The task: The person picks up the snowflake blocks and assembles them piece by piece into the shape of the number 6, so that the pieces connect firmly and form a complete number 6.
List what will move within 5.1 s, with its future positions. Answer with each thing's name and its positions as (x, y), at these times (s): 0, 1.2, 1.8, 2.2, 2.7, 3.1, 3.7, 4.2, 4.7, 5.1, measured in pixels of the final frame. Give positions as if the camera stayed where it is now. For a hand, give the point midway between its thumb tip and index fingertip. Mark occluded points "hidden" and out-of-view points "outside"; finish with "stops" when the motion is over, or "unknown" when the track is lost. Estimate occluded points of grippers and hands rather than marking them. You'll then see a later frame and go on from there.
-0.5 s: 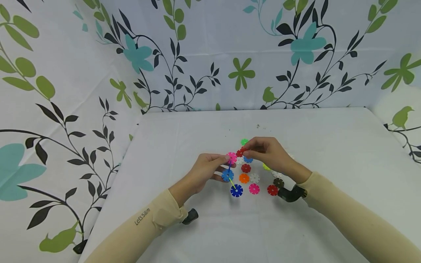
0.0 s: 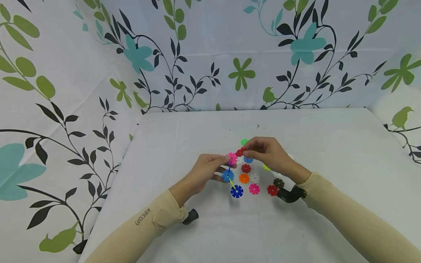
red snowflake block: (240, 152) (241, 154) (238, 158) (232, 154) (227, 152) (228, 150) stops
yellow snowflake block: (266, 167) (266, 167) (266, 167) (266, 167) (266, 167) (266, 167) (266, 167) (268, 166) (265, 167) (258, 160)
left hand: (229, 160) (231, 160) (233, 159) (229, 153) (226, 151) (226, 150) (227, 148) (227, 149) (225, 148) (227, 152)
right hand: (239, 152) (240, 155) (238, 157) (246, 145) (258, 139) (260, 152) (263, 163) (264, 166) (262, 167) (254, 158)

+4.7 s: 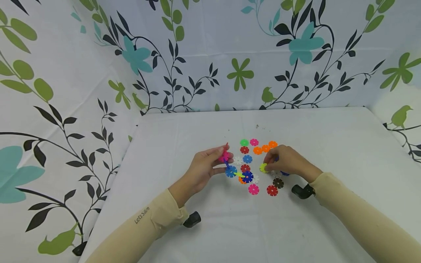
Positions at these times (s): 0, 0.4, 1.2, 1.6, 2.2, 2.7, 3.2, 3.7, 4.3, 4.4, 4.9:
multicolored snowflake block chain: (231, 172) (232, 174) (232, 179) (231, 182) (229, 182) (228, 182) stops
red snowflake block: (226, 148) (229, 150) (234, 154) (236, 156) (237, 157) (236, 158) (235, 158) (233, 163) (221, 158) stops
yellow snowflake block: (264, 167) (256, 160) (245, 152) (243, 149) (244, 150) (242, 152) (240, 153) (238, 155) (227, 150) (225, 150) (223, 149)
left hand: (224, 149) (226, 152) (230, 155) (232, 157) (232, 157) (232, 160) (232, 159) (233, 158) (222, 151) (221, 151) (220, 148)
right hand: (261, 167) (253, 158) (244, 148) (243, 146) (243, 147) (241, 150) (238, 151) (238, 154) (254, 138) (257, 137) (270, 136)

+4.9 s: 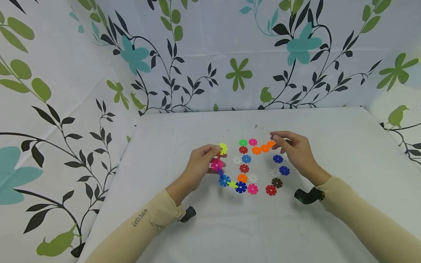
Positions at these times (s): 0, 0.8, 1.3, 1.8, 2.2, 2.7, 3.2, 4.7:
multicolored snowflake block chain: (224, 180) (226, 179) (227, 179) (228, 180) (228, 182) (229, 182) (227, 185) (233, 187)
red snowflake block: (220, 156) (219, 156) (220, 156) (221, 157) (222, 158) (223, 158) (223, 160) (229, 161)
yellow snowflake block: (222, 148) (221, 148) (221, 148) (222, 149) (223, 151) (225, 151) (225, 152) (232, 153)
dark blue snowflake block: (278, 159) (278, 159) (278, 159) (278, 159) (278, 158) (278, 159) (274, 157) (239, 146)
left hand: (218, 148) (217, 149) (217, 149) (218, 150) (219, 151) (220, 151) (222, 152) (228, 153)
right hand: (268, 135) (277, 142) (277, 146) (274, 154) (273, 157) (274, 159) (271, 156) (240, 145)

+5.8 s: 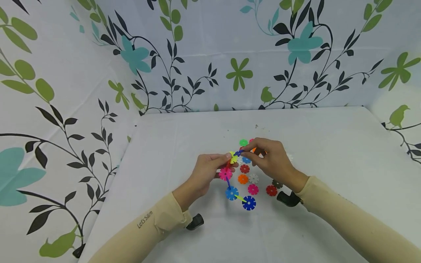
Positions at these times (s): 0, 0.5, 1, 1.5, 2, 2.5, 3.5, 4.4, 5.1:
multicolored snowflake block chain: (232, 194) (234, 195) (233, 186) (230, 181) (234, 178) (237, 176) (234, 166) (237, 177) (232, 179)
red snowflake block: (228, 165) (230, 170) (228, 168) (222, 165) (219, 162) (220, 161) hidden hidden (224, 164)
yellow snowflake block: (234, 158) (234, 163) (231, 164) (224, 158) (219, 155) (219, 153) (223, 155) (221, 152) (224, 156)
dark blue snowflake block: (239, 152) (238, 156) (237, 154) (228, 149) (220, 146) (221, 145) (225, 146) (227, 147) (232, 151)
white snowflake block: (289, 157) (289, 157) (289, 157) (289, 157) (289, 157) (289, 157) (287, 157) (277, 159) (252, 156)
left hand: (230, 157) (231, 160) (230, 154) (223, 149) (218, 146) (218, 146) (219, 146) (222, 150) (226, 153)
right hand: (238, 154) (239, 156) (239, 154) (255, 139) (267, 135) (277, 140) (283, 157) (275, 158) (251, 154)

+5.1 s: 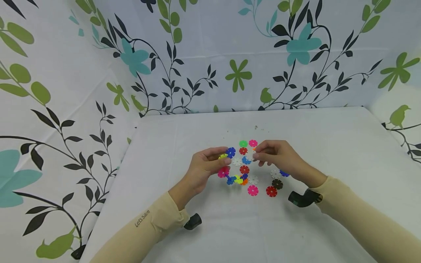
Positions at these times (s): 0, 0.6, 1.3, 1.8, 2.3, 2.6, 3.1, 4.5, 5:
multicolored snowflake block chain: (232, 180) (232, 184) (233, 185) (232, 187) (232, 184) (235, 186) (237, 183) (237, 188) (238, 188)
yellow snowflake block: (223, 157) (226, 159) (227, 159) (227, 159) (227, 167) (226, 168) (215, 160) (215, 163) (216, 164)
dark blue snowflake block: (231, 152) (234, 155) (236, 155) (235, 156) (232, 160) (230, 162) (217, 152) stops
white snowflake block: (251, 156) (244, 149) (243, 149) (242, 151) (237, 153) (234, 154) (219, 143) (220, 145) (221, 147)
left hand: (225, 154) (228, 156) (230, 156) (229, 156) (231, 154) (229, 155) (216, 145) stops
right hand: (250, 155) (245, 149) (242, 149) (241, 153) (237, 154) (236, 154) (256, 136) (266, 145) (268, 153)

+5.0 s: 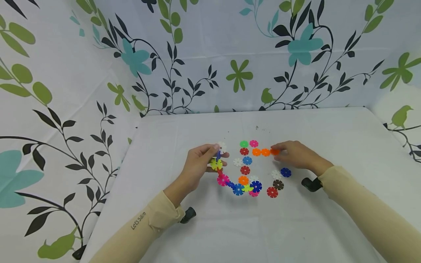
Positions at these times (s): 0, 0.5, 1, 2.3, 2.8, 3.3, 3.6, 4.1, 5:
multicolored snowflake block chain: (238, 189) (239, 193) (239, 194) (243, 197) (244, 200) (243, 205) (244, 206) (246, 207) (245, 214)
red snowflake block: (220, 173) (221, 175) (221, 176) (224, 178) (226, 181) (226, 183) (226, 184) (229, 187) (226, 189)
yellow snowflake block: (217, 164) (217, 167) (217, 168) (220, 169) (223, 172) (223, 174) (223, 174) (225, 177) (224, 180)
dark blue snowflake block: (218, 156) (219, 157) (219, 159) (222, 161) (225, 162) (226, 164) (227, 164) (229, 167) (228, 170)
white snowflake block: (222, 148) (222, 149) (223, 150) (225, 153) (229, 154) (232, 156) (232, 157) (234, 160) (236, 165)
orange snowflake block: (275, 151) (282, 161) (283, 161) (259, 150) (245, 152) (240, 151) (239, 152) (241, 155) (240, 158)
left hand: (218, 148) (219, 150) (219, 151) (222, 154) (225, 155) (227, 156) (228, 157) (231, 160) (233, 162)
right hand: (269, 154) (276, 160) (278, 162) (256, 153) (242, 155) (237, 154) (238, 153) (240, 156) (240, 160)

